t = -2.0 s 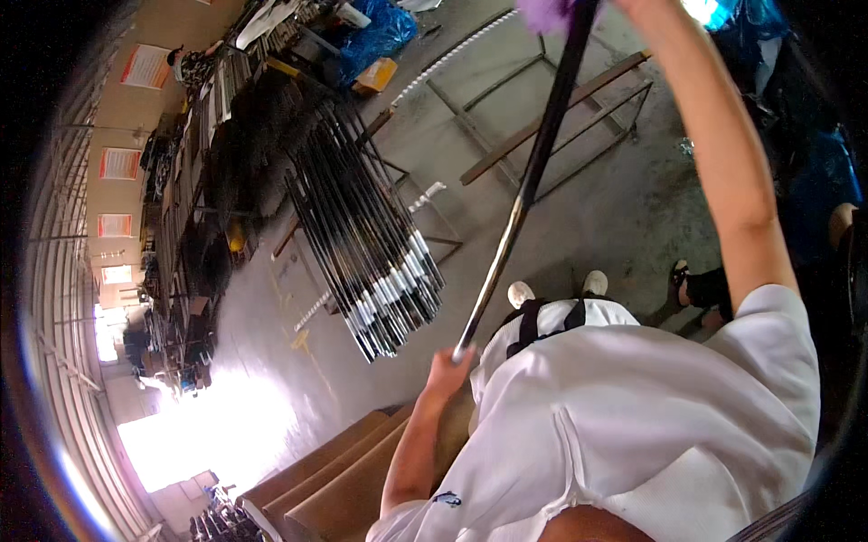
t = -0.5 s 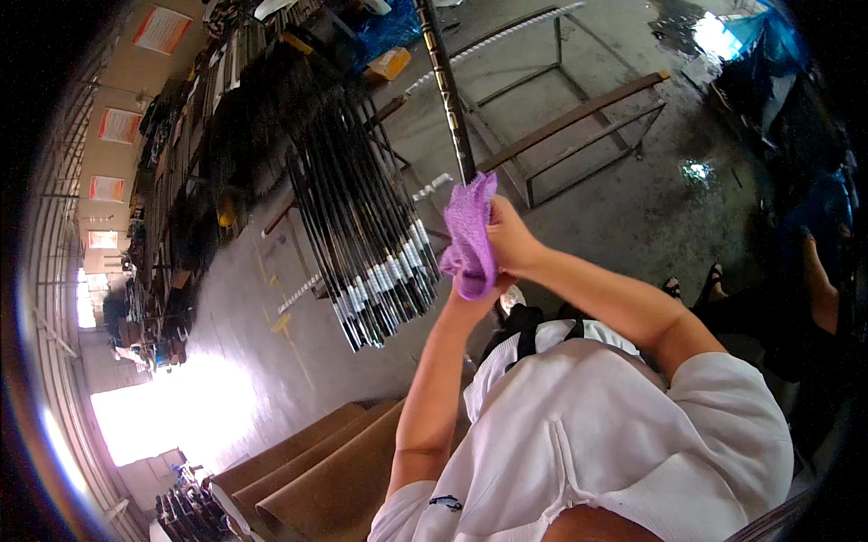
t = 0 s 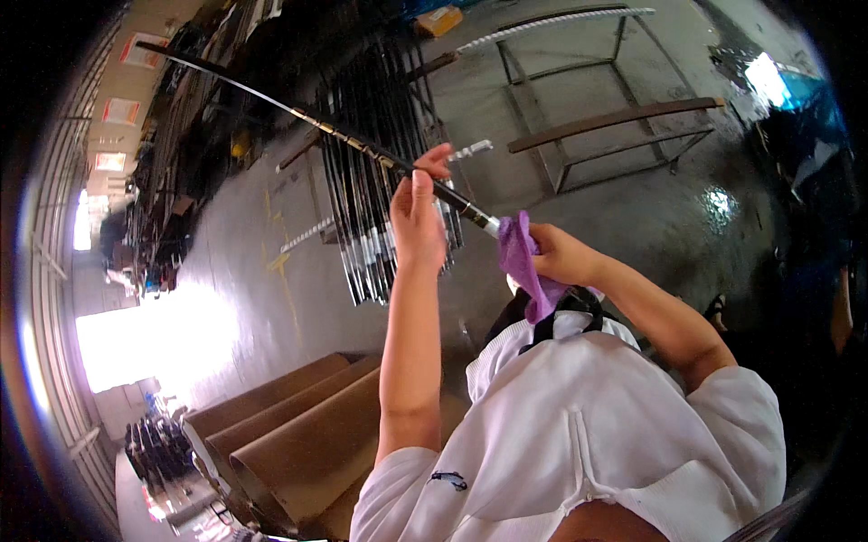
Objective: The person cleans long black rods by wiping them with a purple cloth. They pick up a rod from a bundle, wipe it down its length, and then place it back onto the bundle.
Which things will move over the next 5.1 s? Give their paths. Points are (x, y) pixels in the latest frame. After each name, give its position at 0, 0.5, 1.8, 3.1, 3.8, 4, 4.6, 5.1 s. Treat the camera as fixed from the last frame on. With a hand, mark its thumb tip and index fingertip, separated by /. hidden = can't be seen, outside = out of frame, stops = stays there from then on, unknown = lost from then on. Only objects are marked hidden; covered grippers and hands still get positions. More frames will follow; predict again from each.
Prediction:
purple cloth: (525, 264) (542, 274) (579, 269) (601, 224) (693, 277) (702, 344) (715, 245) (660, 202)
long black rod: (366, 149) (351, 172) (386, 168) hidden hidden hidden hidden hidden
long black rod: hidden hidden hidden (817, 309) (817, 309) (794, 266) (813, 257) (722, 121)
left hand: (420, 172)/(446, 173) (386, 179)/(390, 186) (408, 218)/(403, 195) (659, 256)/(646, 246) (756, 292)/(753, 317) (785, 285)/(786, 304) (773, 273)/(774, 295) (622, 245)/(612, 220)
right hand: (510, 261)/(508, 250) (537, 268)/(533, 271) (554, 280)/(566, 260) (654, 264)/(645, 259) (718, 287)/(712, 266) (721, 309)/(719, 288) (719, 265)/(712, 253) (651, 173)/(646, 179)

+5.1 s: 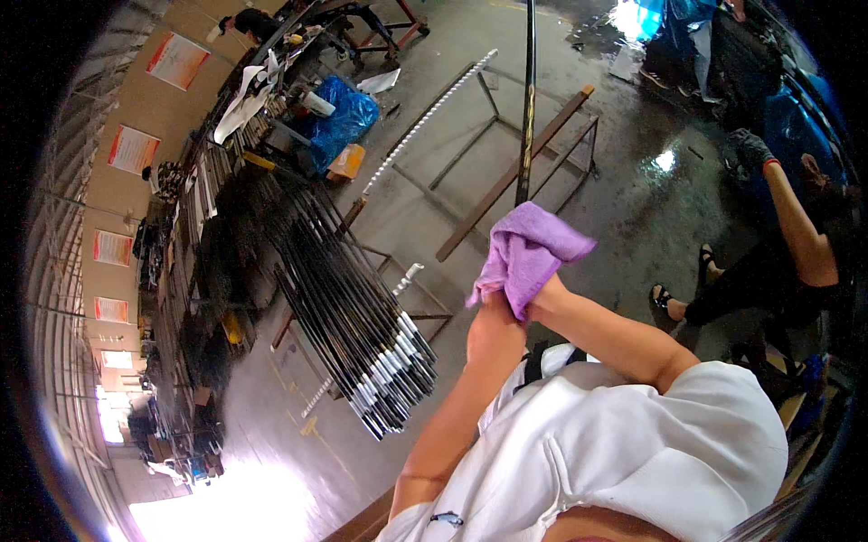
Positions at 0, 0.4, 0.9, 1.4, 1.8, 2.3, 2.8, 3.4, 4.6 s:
purple cloth: (529, 253) (550, 121) (552, 36) (443, 336) (495, 138) (460, 148) (519, 257) (494, 266) (509, 293)
long black rod: (526, 149) (516, 223) (519, 247) (420, 241) (477, 329) (356, 370) (316, 370) (320, 365) (318, 362)
left hand: (519, 308)/(502, 292) (458, 425)/(438, 430) (466, 480)/(461, 491) (464, 355)/(453, 347) (460, 485)/(451, 479) (426, 448)/(426, 458) (361, 414)/(364, 422) (368, 413)/(357, 416) (382, 391)/(372, 395)
right hand: (508, 235)/(504, 245) (540, 86)/(545, 110) outside (419, 357)/(426, 350) (482, 139)/(493, 132) (437, 156)/(441, 145) (502, 230)/(499, 239) (493, 236)/(487, 250) (513, 266)/(505, 272)

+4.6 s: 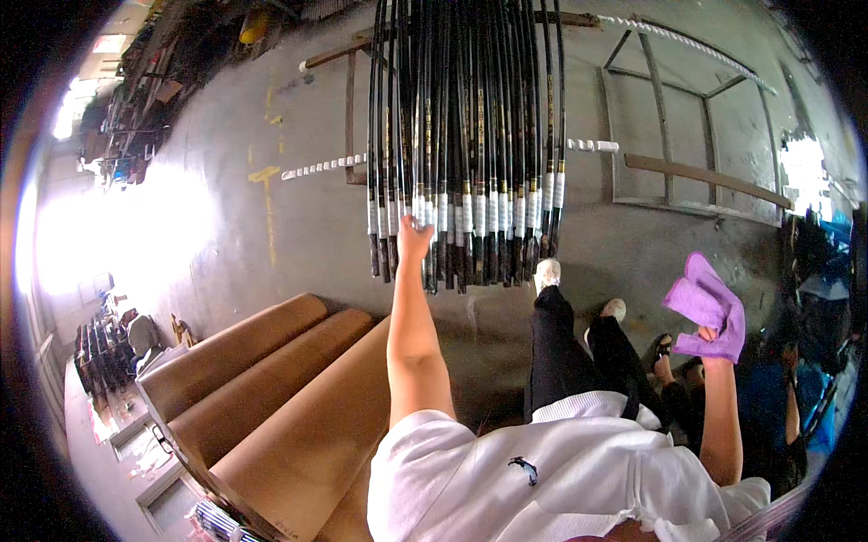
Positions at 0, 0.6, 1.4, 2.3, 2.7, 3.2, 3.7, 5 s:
purple cloth: (707, 306) (742, 340) (721, 391) (759, 406) (787, 365) (749, 353) (782, 290) (792, 264)
long black rod: hidden hidden (824, 399) (842, 284) (831, 224) (805, 204) (802, 229) (735, 264)
left hand: (434, 227)/(411, 218) (432, 233)/(412, 225) (707, 330)/(703, 329) (824, 388)/(821, 376) (815, 363)/(813, 338) (803, 330)/(793, 321) (681, 371)/(668, 365) (552, 378)/(547, 369)
right hand: (738, 303)/(720, 290) (735, 325)/(739, 314) (755, 411)/(755, 395) (767, 388)/(768, 366) (774, 371)/(773, 361) (733, 346)/(731, 337) (781, 262)/(776, 276) (780, 258)/(781, 268)

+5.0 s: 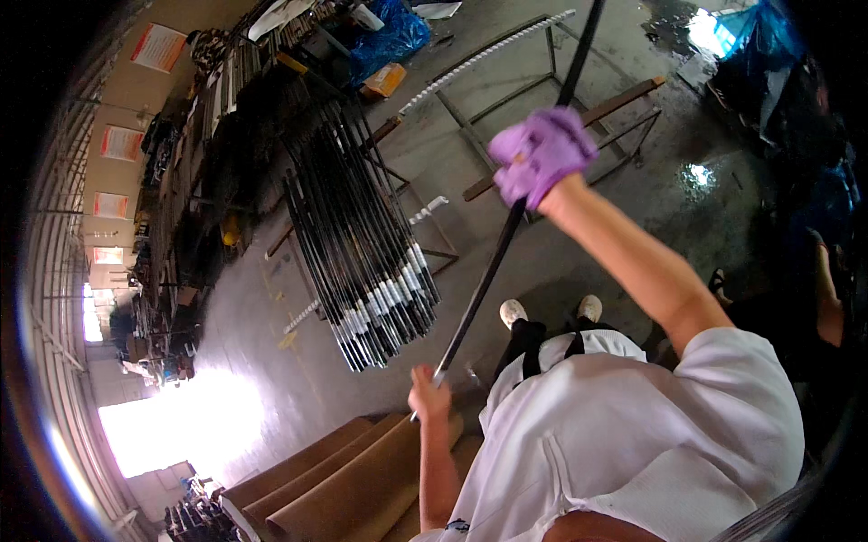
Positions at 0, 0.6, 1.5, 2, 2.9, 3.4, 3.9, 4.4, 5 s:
purple cloth: (542, 154) (562, 59) (473, 217) (439, 216) (663, 277) (653, 266) (663, 292) (699, 337) (565, 207)
long black rod: (521, 206) (348, 306) (310, 281) hidden hidden hidden hidden hidden hidden
long black rod: hidden hidden hidden hidden hidden hidden hidden (811, 159) (657, 110)
left hand: (439, 377)/(428, 371) (393, 411)/(389, 419) (346, 349)/(336, 349) (401, 329)/(395, 327) (513, 303)/(511, 300) (650, 383)/(729, 469) (766, 305)/(764, 344) (769, 214)/(767, 229) (574, 268)/(562, 239)
right hand: (515, 168)/(531, 171) (540, 60)/(542, 69) (461, 218)/(457, 208) (424, 240)/(421, 228) (636, 280)/(641, 251) (630, 289)/(636, 259) (649, 301)/(652, 276) (686, 316)/(684, 300) (557, 198)/(555, 190)

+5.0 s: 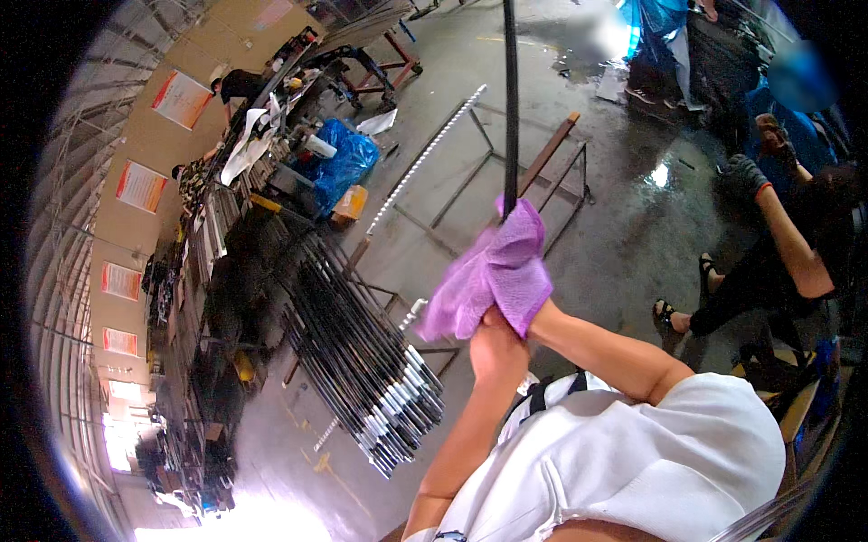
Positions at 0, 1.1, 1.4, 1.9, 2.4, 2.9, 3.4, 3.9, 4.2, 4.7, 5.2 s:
purple cloth: (494, 274) (464, 155) (517, 31) (438, 210) (501, 224) (523, 69) (516, 290) (512, 330) (460, 361) (359, 365) (322, 381)
long black rod: (511, 169) (467, 246) (487, 239) (392, 146) (491, 207) (473, 349) (342, 404) (339, 394) (343, 407) hidden hidden
left hand: (518, 319)/(500, 300) (494, 400)/(484, 410) (501, 372)/(492, 385) (472, 356)/(471, 374) (471, 429)/(466, 431) (508, 531)/(505, 538) (406, 466)/(409, 475) (391, 437)/(385, 439) (391, 441)/(385, 442) (428, 463)/(424, 462) (448, 464)/(447, 462)
right hand: (484, 269)/(481, 264) (452, 102)/(450, 113) (498, 12)/(505, 14) (417, 208)/(407, 223) (466, 248)/(478, 241) (511, 94)/(510, 67) (502, 293)/(507, 287) (505, 304)/(501, 312) (448, 358)/(458, 359) (347, 398)/(349, 386) (316, 420)/(314, 408)

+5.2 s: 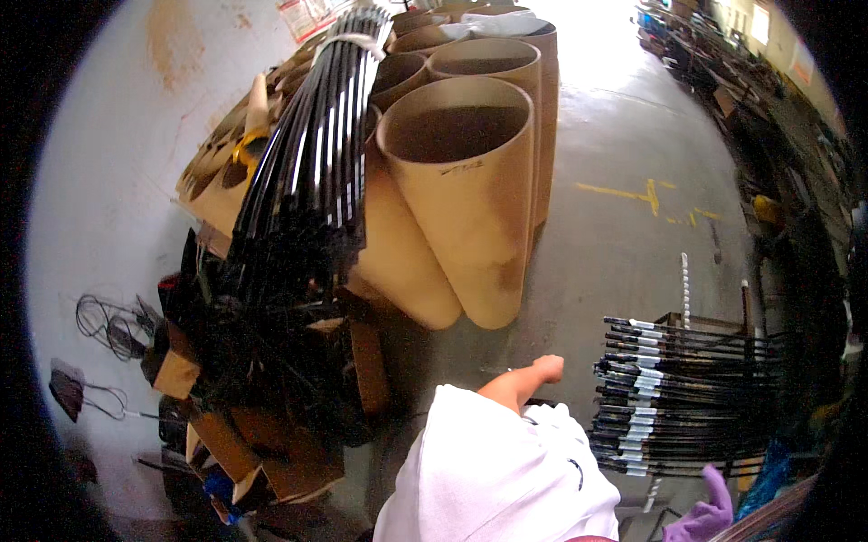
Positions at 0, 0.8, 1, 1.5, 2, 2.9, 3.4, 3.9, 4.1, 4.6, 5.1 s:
purple cloth: (703, 509) outside outside outside outside outside hidden outside hidden outside outside
left hand: (552, 376)/(555, 372) (554, 450)/(551, 445) (554, 468)/(553, 460) outside outside outside (524, 408)/(525, 392) (513, 396)/(512, 381) (503, 371)/(501, 356) (560, 525)/(553, 513) (549, 435)/(551, 424)
right hand: (709, 439)/(715, 439) outside outside outside outside outside unknown

